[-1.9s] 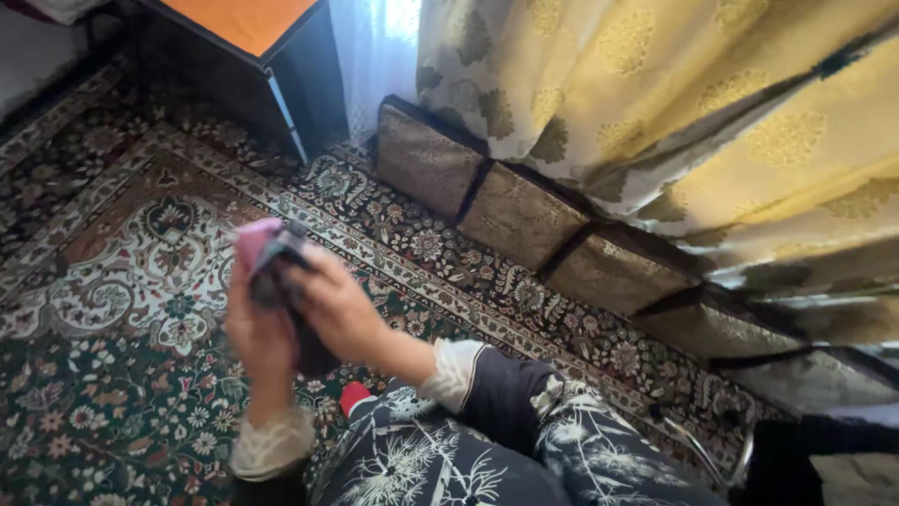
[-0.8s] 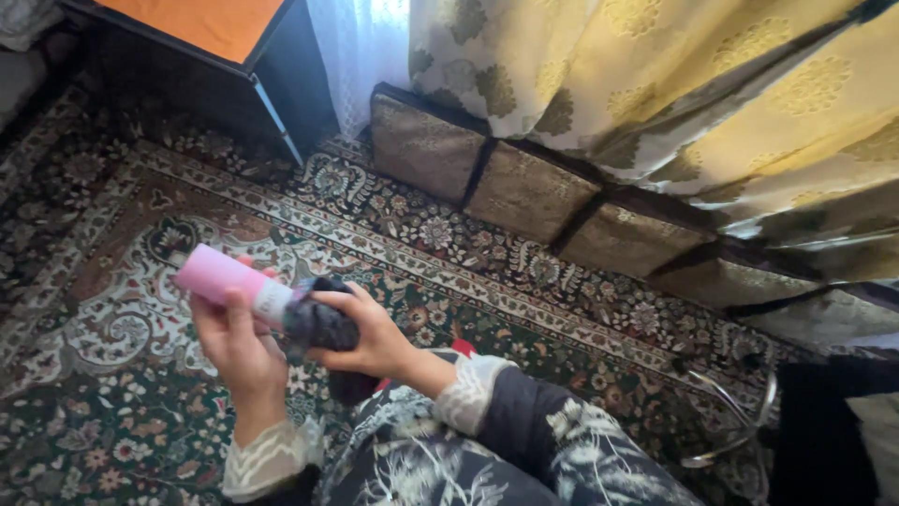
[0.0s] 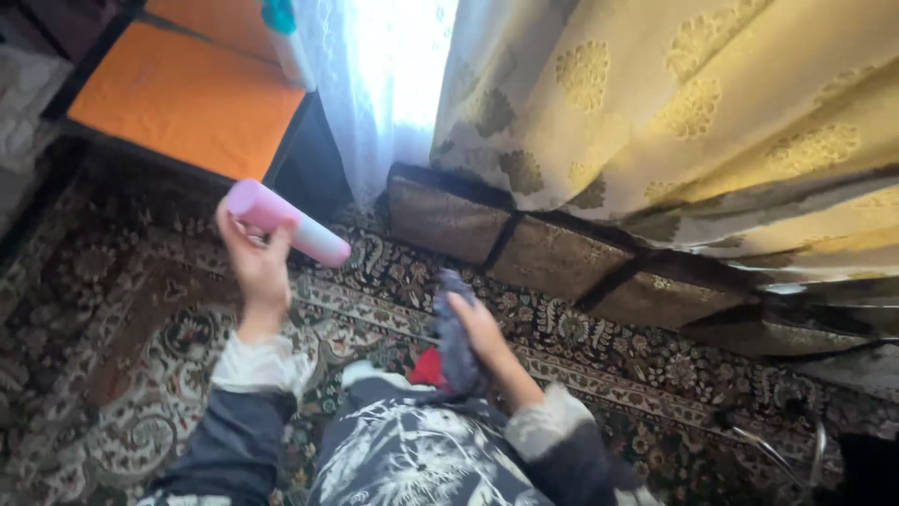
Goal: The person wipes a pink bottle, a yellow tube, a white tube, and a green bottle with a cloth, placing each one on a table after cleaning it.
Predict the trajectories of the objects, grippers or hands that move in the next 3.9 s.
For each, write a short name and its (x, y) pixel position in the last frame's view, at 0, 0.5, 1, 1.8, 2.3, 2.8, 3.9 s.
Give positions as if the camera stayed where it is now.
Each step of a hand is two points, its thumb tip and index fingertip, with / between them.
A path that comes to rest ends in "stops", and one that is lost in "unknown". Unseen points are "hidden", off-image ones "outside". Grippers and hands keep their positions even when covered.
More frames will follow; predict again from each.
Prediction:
pink bottle: (288, 222) (272, 63) (286, 48) (317, 43) hidden hidden hidden
dark purple-gray cloth: (455, 337) (486, 315) (450, 290) (443, 300) (435, 314) (519, 478) outside
left hand: (292, 223)/(243, 195) (279, 64)/(246, 34) (298, 45)/(269, 15) (329, 46)/(309, 15) (391, 120)/(375, 84) (568, 252)/(576, 224) outside
right hand: (454, 295)/(443, 296) (512, 290)/(495, 291) (476, 274)/(459, 276) (473, 289)/(458, 287) (475, 318)/(466, 311) (559, 497)/(559, 504) outside

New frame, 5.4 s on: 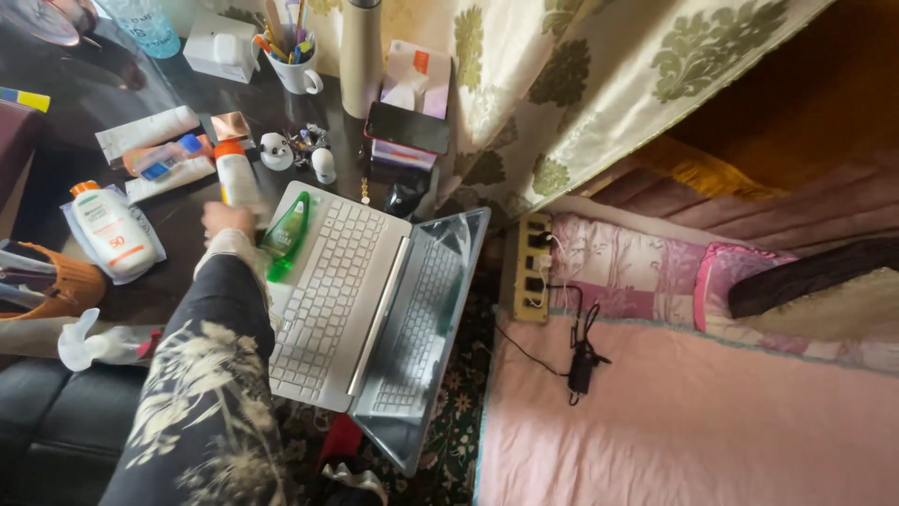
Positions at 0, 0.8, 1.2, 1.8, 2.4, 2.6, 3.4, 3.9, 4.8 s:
dark purple-gray cloth: hidden (504, 444) outside outside hidden hidden hidden hidden hidden
yellow tube with orange cap: (236, 180) (275, 490) outside hidden hidden hidden hidden hidden hidden
left hand: (250, 210)/(223, 207) (182, 459)/(185, 460) outside outside unknown
right hand: (476, 476)/(486, 461) (518, 428)/(503, 404) outside outside unknown

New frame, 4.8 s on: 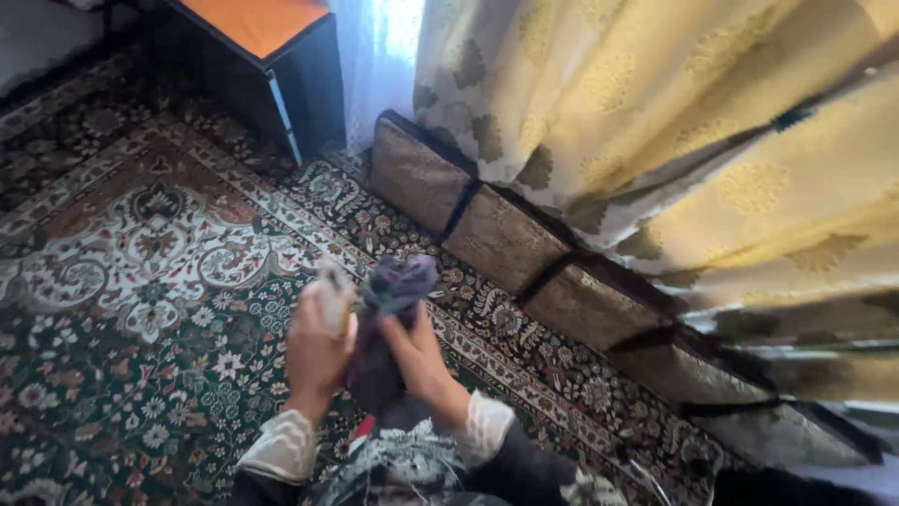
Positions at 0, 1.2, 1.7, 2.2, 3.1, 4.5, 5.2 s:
dark purple-gray cloth: (388, 312) (268, 131) (236, 128) (238, 139) (253, 153) (297, 183) (308, 232)
yellow tube with orange cap: (334, 301) (283, 193) (286, 213) (274, 223) (281, 224) (279, 201) (253, 188)
left hand: (344, 313)/(321, 287) (244, 187)/(263, 170) (251, 199)/(268, 182) (243, 221)/(262, 205) (256, 225)/(266, 212) (289, 228)/(282, 210) (295, 195)/(265, 181)
right hand: (384, 318)/(387, 296) (291, 148)/(284, 111) (261, 155)/(226, 111) (253, 160)/(224, 133) (263, 166)/(247, 134) (299, 196)/(290, 172) (299, 225)/(282, 211)

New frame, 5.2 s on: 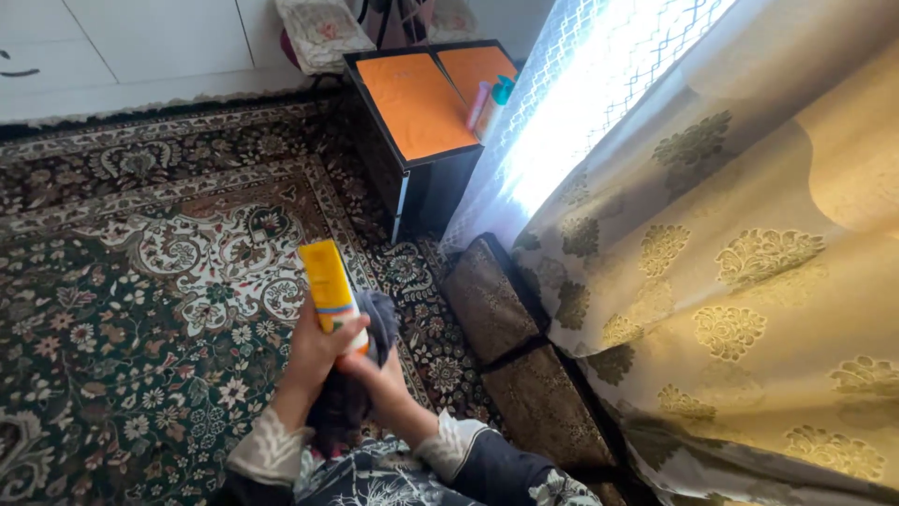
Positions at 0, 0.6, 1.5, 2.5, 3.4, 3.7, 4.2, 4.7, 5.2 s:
dark purple-gray cloth: (357, 363) (377, 402) (293, 346) (332, 271) (281, 325) (269, 316) (285, 324) (304, 288) (292, 302)
yellow tube with orange cap: (333, 297) (360, 308) (332, 305) (325, 331) (324, 312) (303, 312) (318, 319) (296, 346) (279, 345)
left hand: (365, 321)/(347, 291) (382, 331)/(342, 298) (317, 340)/(312, 326) (343, 367)/(313, 347) (335, 383)/(305, 363) (307, 377)/(269, 346) (318, 396)/(289, 369) (314, 386)/(281, 364) (307, 378)/(274, 359)
right hand: (351, 358)/(346, 325) (388, 361)/(364, 362) (308, 357)/(307, 335) (313, 296)/(323, 278) (287, 354)/(290, 327) (275, 360)/(282, 332) (276, 349)/(283, 324) (288, 303)/(304, 289) (285, 321)/(300, 301)

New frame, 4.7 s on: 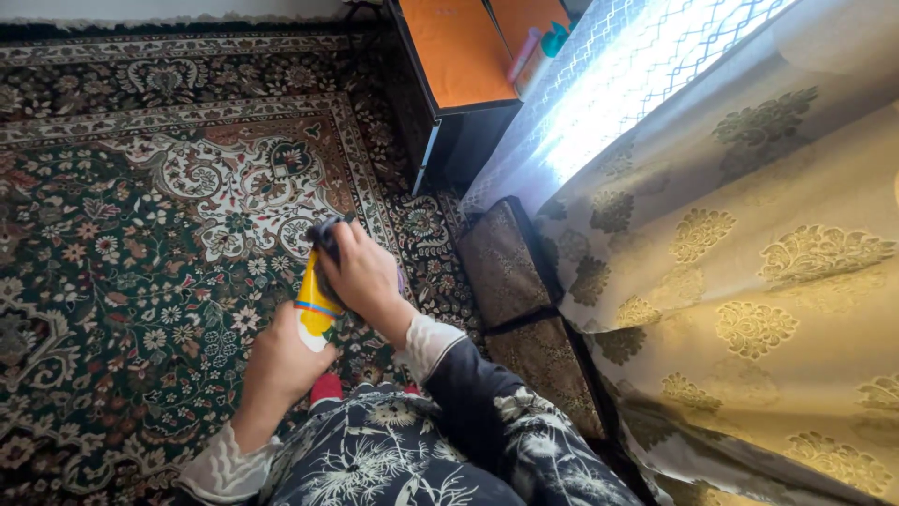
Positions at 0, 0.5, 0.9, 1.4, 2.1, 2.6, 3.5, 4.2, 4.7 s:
dark purple-gray cloth: (330, 243) (317, 256) (320, 270) (336, 277) (259, 223) (286, 226) (339, 224) (352, 259) (336, 279)
yellow tube with orange cap: (316, 299) (300, 296) (291, 270) (270, 259) (259, 257) (285, 235) (338, 189) (317, 230) (284, 223)
left hand: (331, 341)/(300, 315) (325, 332)/(294, 309) (306, 297)/(283, 268) (294, 280)/(296, 269) (240, 261)/(271, 238) (257, 257)/(288, 239) (299, 225)/(338, 222) (309, 237)/(315, 212) (303, 231)/(319, 208)
right hand: (313, 256)/(330, 244) (308, 274)/(324, 256) (340, 280)/(353, 247) (357, 288)/(363, 254) (278, 258)/(268, 222) (278, 265)/(294, 216) (324, 262)/(317, 223) (374, 232)/(373, 212) (335, 264)/(348, 237)

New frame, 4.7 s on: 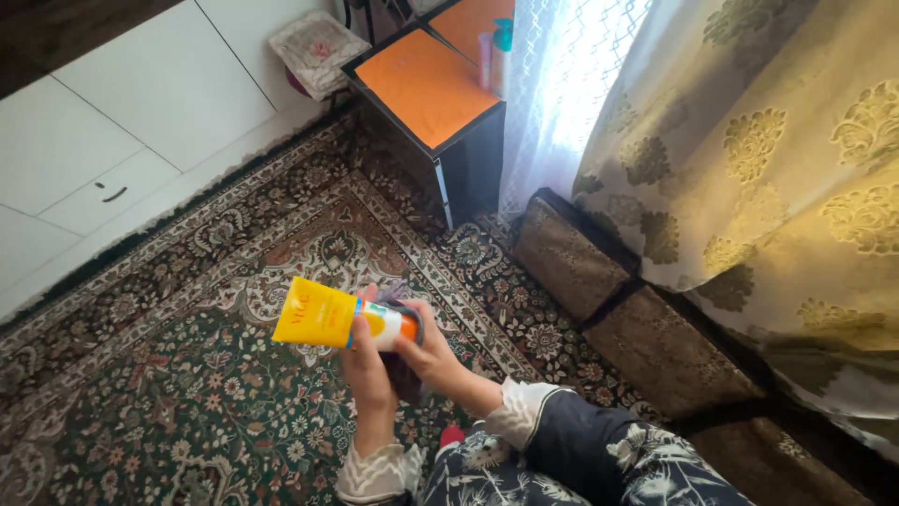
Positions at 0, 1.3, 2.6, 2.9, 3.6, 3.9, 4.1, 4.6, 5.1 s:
dark purple-gray cloth: (405, 344) (359, 336) (383, 328) (394, 331) (401, 339) (442, 332) (468, 326) (428, 365) (442, 377)
yellow tube with orange cap: (341, 319) (322, 327) (363, 342) (400, 382) (408, 377) (432, 363) (429, 361) (385, 327) (407, 309)
left hand: (359, 318)/(364, 292) (315, 360)/(335, 330) (367, 378)/(377, 351) (381, 380)/(393, 350) (398, 383)/(401, 353) (426, 373)/(425, 348) (407, 370)/(418, 343) (404, 341)/(389, 319) (424, 326)/(420, 301)
right hand: (397, 333)/(398, 304) (366, 387)/(354, 361) (360, 358)/(376, 305) (375, 344)/(386, 307) (407, 305)/(407, 315) (450, 284)/(443, 292) (488, 263)/(459, 281) (427, 355)/(433, 324) (454, 313)/(416, 324)

